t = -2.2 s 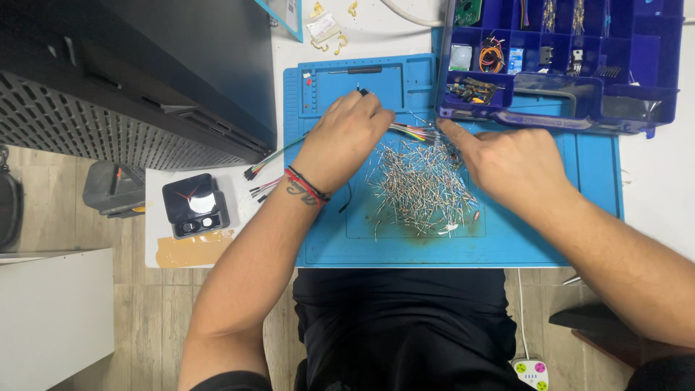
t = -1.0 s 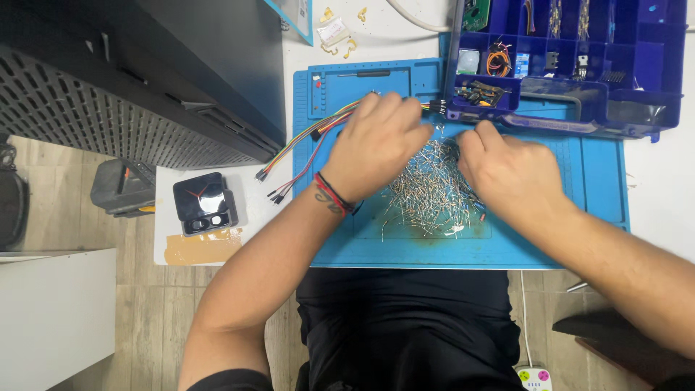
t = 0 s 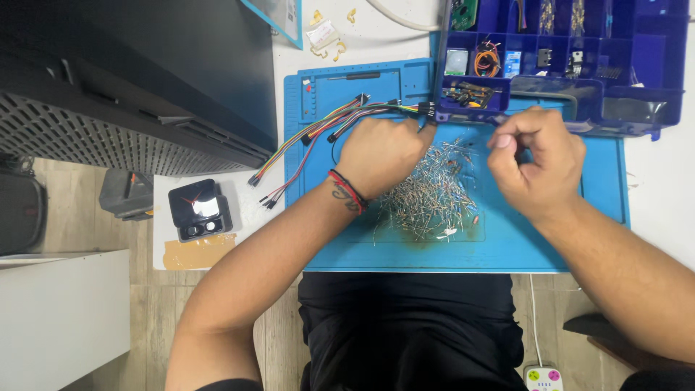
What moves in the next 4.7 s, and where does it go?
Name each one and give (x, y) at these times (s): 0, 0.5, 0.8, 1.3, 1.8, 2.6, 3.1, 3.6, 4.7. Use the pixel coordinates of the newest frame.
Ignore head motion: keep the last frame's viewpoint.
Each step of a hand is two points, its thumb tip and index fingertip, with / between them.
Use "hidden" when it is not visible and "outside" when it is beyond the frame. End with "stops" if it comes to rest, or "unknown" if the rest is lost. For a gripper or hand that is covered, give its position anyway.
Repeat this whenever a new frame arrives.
left hand: (409, 141)/(426, 126) (416, 144)/(418, 151) (418, 143)/(420, 152) (417, 139)/(420, 146) (447, 141)/(451, 143) (410, 114)/(412, 95) (387, 102)/(388, 87) (408, 142)/(407, 134) (420, 141)/(416, 139)
right hand: (506, 132)/(502, 139) (546, 114)/(543, 117) (595, 72)/(591, 75) (588, 54)/(584, 47) (504, 114)/(504, 107) (576, 51)/(578, 31) (564, 97)/(552, 95) (443, 198)/(484, 202) (424, 201)/(456, 209)

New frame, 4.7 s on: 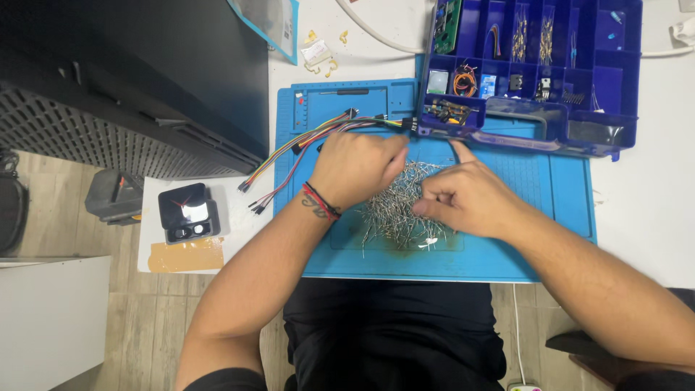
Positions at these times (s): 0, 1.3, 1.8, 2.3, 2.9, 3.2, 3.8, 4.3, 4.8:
pile of wire-leaded resistors and components: (404, 204) (393, 193) (404, 189) (402, 186) (398, 193) stops
left hand: (403, 151)/(400, 150) (260, 117)/(319, 138) (255, 117)/(314, 139) (259, 116)/(314, 141) (270, 113)/(324, 140) (256, 114)/(320, 139) (244, 115)/(332, 122) (247, 113)/(345, 106) (246, 113)/(344, 109)
right hand: (405, 209)/(436, 218) (393, 245)/(382, 225) (386, 290)/(358, 249) (383, 253)/(358, 231) (438, 182)/(493, 120) (485, 150)/(583, 88) (405, 194)/(460, 151) (442, 151)/(501, 132) (406, 210)/(399, 161)

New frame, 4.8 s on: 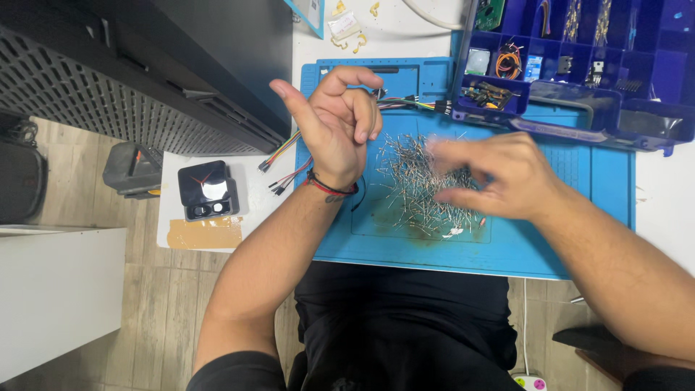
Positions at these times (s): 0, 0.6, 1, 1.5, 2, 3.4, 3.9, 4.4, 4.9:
left hand: (277, 89)/(380, 89) (278, 89)/(381, 87) (279, 88)/(382, 88) (278, 89)/(381, 88) (278, 90)/(381, 93) (279, 90)/(379, 101) (278, 89)/(371, 64) (272, 87)/(351, 42) (275, 88)/(357, 45)
right hand: (436, 199)/(433, 148) (452, 178)/(473, 113) (461, 156)/(565, 75) (471, 141)/(512, 177) (468, 151)/(500, 158) (440, 189)/(483, 197) (450, 187)/(521, 157) (442, 170)/(501, 92) (402, 167)/(400, 166)

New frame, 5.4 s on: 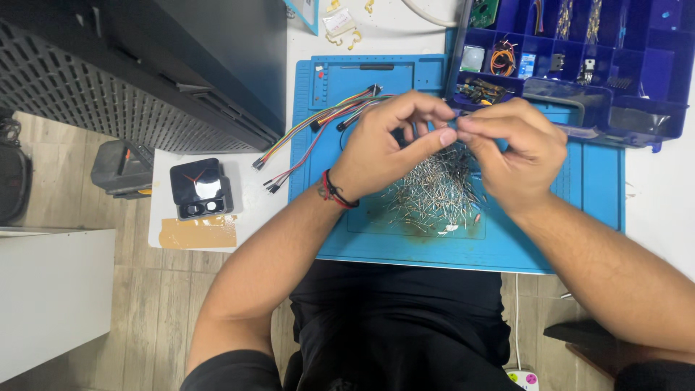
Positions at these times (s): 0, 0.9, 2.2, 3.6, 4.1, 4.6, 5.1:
small component with thin wire leads: (456, 126) (455, 131) (463, 137) (463, 131) (459, 138) stops
left hand: (451, 141)/(449, 116) (449, 129)/(457, 130) (454, 133)/(455, 132) (456, 130)/(462, 118) (454, 133)/(460, 128) (454, 137)/(463, 138) (456, 138)/(460, 139)
right hand: (456, 126)/(462, 126) (460, 124)/(462, 126) (465, 136)/(478, 139) (464, 137)/(475, 121) (462, 133)/(463, 136) (456, 146)/(468, 143) (456, 142)/(467, 141)

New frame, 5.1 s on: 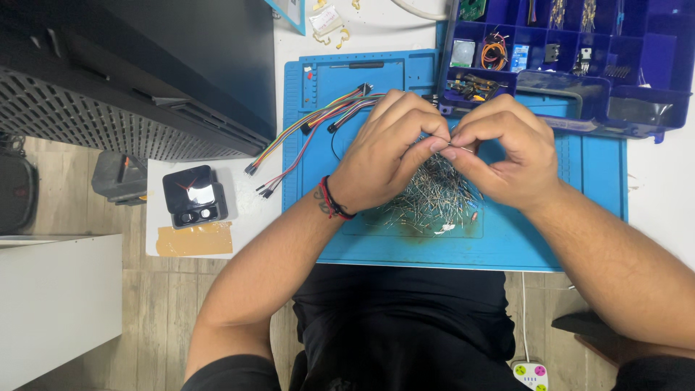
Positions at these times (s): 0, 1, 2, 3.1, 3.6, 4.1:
small component with thin wire leads: (450, 143) (448, 136) (446, 138) (410, 95) (408, 95) (420, 99)
left hand: (443, 139)/(448, 140) (439, 135)/(442, 127) (437, 135)/(441, 133) (405, 99)/(403, 102) (403, 96)/(396, 99) (413, 102)/(416, 95)
right hand: (445, 142)/(457, 142) (447, 133)/(454, 134) (446, 137)/(458, 140) (457, 220)/(461, 221) (451, 163)/(459, 156) (452, 145)/(446, 142)

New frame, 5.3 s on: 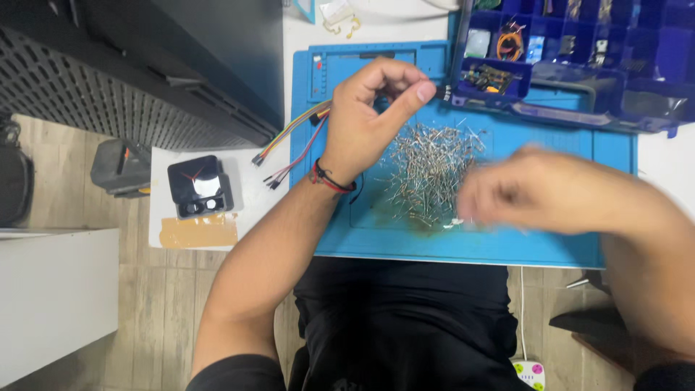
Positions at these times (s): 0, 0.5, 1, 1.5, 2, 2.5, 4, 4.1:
small component with thin wire leads: (435, 84) (439, 84) (462, 121) (464, 124) (468, 120) (452, 90) (469, 117) (467, 125)
left hand: (432, 82)/(426, 81) (433, 86)/(425, 85) (460, 127)/(452, 121) (462, 130)/(457, 124) (466, 127)/(475, 122) (445, 97)/(447, 93) (462, 123)/(464, 119) (463, 129)/(464, 125)
right hand: (491, 202)/(491, 206) (473, 140)/(471, 139) (445, 145)/(477, 85) (441, 144)/(466, 88) (473, 117)/(467, 112) (452, 189)/(457, 193) (482, 112)/(491, 83) (475, 119)/(475, 109)

